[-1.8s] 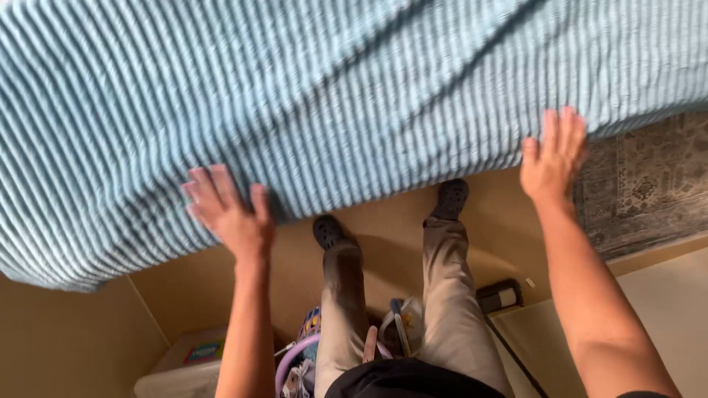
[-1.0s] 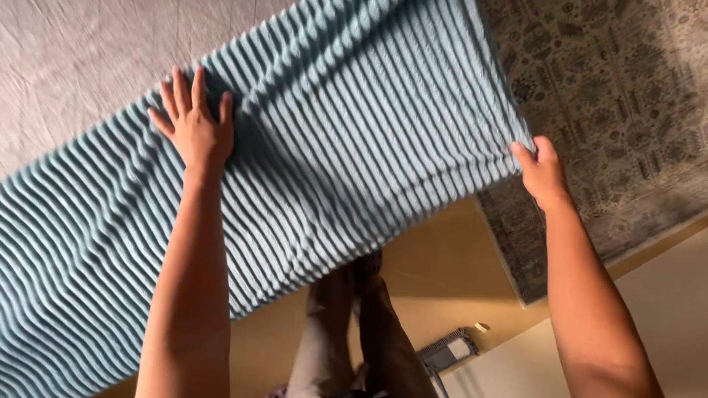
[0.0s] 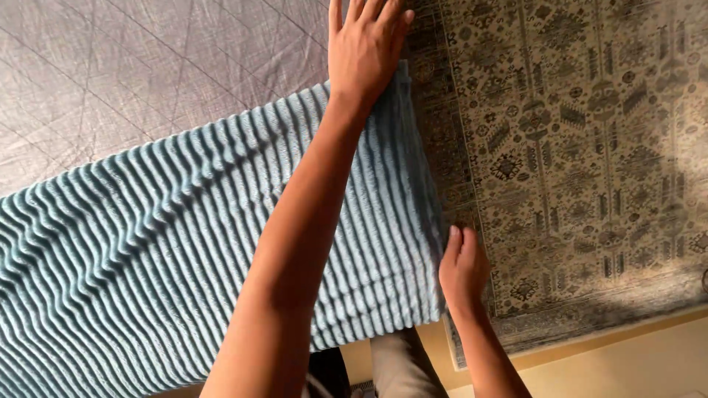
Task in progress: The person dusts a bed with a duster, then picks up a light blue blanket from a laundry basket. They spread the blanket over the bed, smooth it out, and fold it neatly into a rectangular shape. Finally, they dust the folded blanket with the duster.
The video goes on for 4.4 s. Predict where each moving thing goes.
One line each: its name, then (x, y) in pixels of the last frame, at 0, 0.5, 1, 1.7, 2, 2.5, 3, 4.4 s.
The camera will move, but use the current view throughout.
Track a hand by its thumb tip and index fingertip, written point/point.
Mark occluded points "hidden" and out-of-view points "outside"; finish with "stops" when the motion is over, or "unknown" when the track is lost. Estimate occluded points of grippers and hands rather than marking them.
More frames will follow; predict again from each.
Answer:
light blue ribbed blanket: (205, 254) (192, 261) (184, 274) (125, 280) (123, 286) (39, 307) (13, 312) outside
left hand: (411, 25)/outside (446, 135)/(438, 92) (120, 142)/(98, 115) outside outside outside outside outside
right hand: (451, 234)/(455, 239) (461, 279)/(470, 268) (322, 135)/(334, 92) (235, 162)/(261, 119) (265, 124)/(294, 83) outside outside (117, 341)/(126, 323)

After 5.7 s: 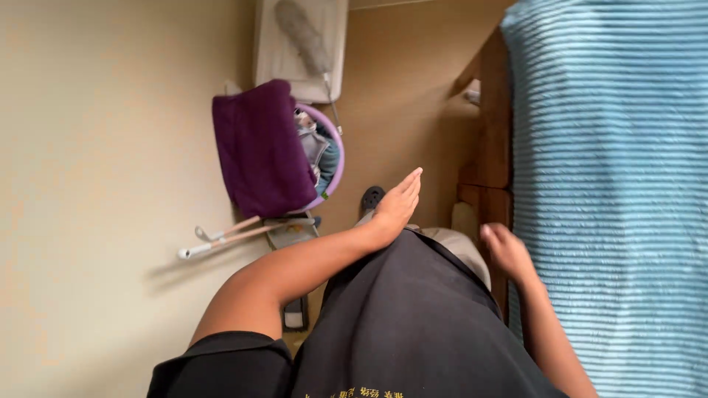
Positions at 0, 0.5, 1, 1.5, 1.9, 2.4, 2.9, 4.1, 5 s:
fluffy gray duster: (310, 50) (310, 50) (310, 50) (310, 50) (335, 62) (328, 56) (488, 44) outside (675, 193)
left hand: (404, 205)/(416, 182) (391, 182)/(388, 162) (367, 137)/(369, 117) (336, 116)/(347, 104) (326, 115)/(327, 109) (347, 110)/(345, 109) (397, 110)/(404, 121) (577, 226)/(577, 227) (604, 137)/(634, 179)
right hand: (486, 230)/(485, 231) (448, 170)/(447, 169) (380, 88)/(370, 81) (400, 72)/(404, 78) (393, 92)/(396, 102) (407, 98)/(410, 109) (439, 88)/(432, 91) (623, 241)/(591, 220) (536, 243)/(502, 242)

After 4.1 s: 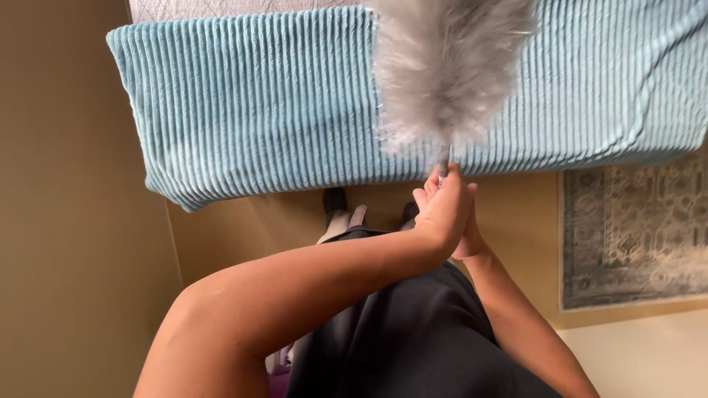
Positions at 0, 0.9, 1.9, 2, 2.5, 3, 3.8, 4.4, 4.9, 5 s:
fluffy gray duster: (446, 77) (396, 82) (474, 69) (506, 67) (588, 52) outside (566, 43) (498, 34) (524, 54) (605, 69)
left hand: (436, 193)/(437, 191) (335, 162)/(380, 131) (406, 161)/(387, 130) (418, 165)/(396, 137) (418, 173)/(400, 144) (420, 175)/(401, 142) (420, 178)/(400, 147) (363, 199)/(340, 176) (299, 232)/(280, 198) (290, 233)/(270, 200)
right hand: (463, 185)/(435, 202) (443, 185)/(442, 210) (536, 155)/(537, 167) (579, 146)/(577, 158) (619, 167)/(611, 179) (663, 221)/(644, 236) (621, 143)/(615, 153) (507, 161)/(498, 168) (525, 169)/(517, 181) (560, 176)/(548, 193)

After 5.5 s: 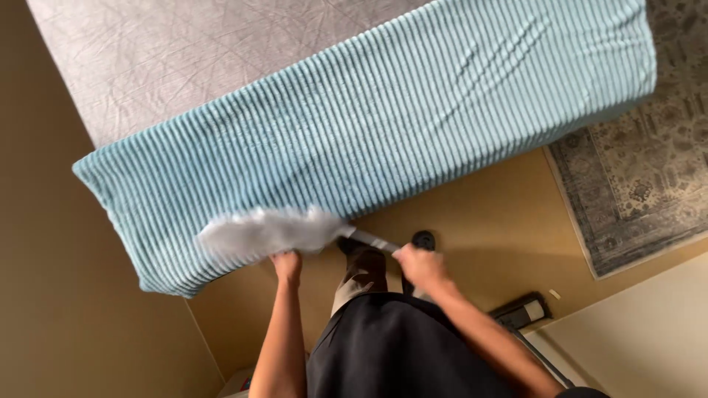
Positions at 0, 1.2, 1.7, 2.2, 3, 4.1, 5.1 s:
fluffy gray duster: (290, 232) (682, 129) (206, 254) (373, 122) (505, 114) (150, 249) (304, 202)
left hand: (290, 243)/(273, 232) (331, 260)/(301, 252) (225, 259)/(212, 251) (202, 277)/(171, 259) (238, 278)/(217, 262) (161, 265)/(164, 255) (178, 297)/(196, 288)
right hand: (405, 251)/(411, 252) (607, 197)/(600, 201) (313, 276)/(322, 273) (347, 219)/(355, 221) (475, 188)/(478, 192) (247, 303)/(260, 299) (376, 270)/(382, 269)

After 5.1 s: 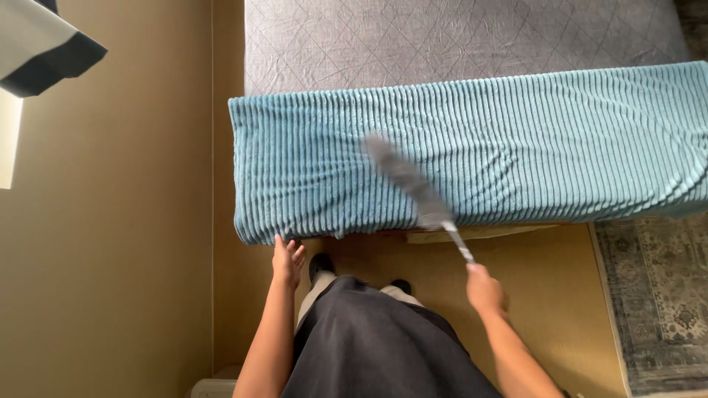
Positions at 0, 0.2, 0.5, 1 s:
light blue ribbed blanket: (470, 153) (470, 153) (442, 150) (427, 160)
fluffy gray duster: (418, 190) (531, 190) (388, 159) (506, 213)
left hand: (275, 237)/(282, 241) (253, 236)/(260, 238) (261, 218)/(245, 218) (233, 222)/(226, 229)
right hand: (471, 269)/(471, 272) (497, 265)/(491, 273) (389, 252)/(389, 258) (452, 290)/(447, 300)

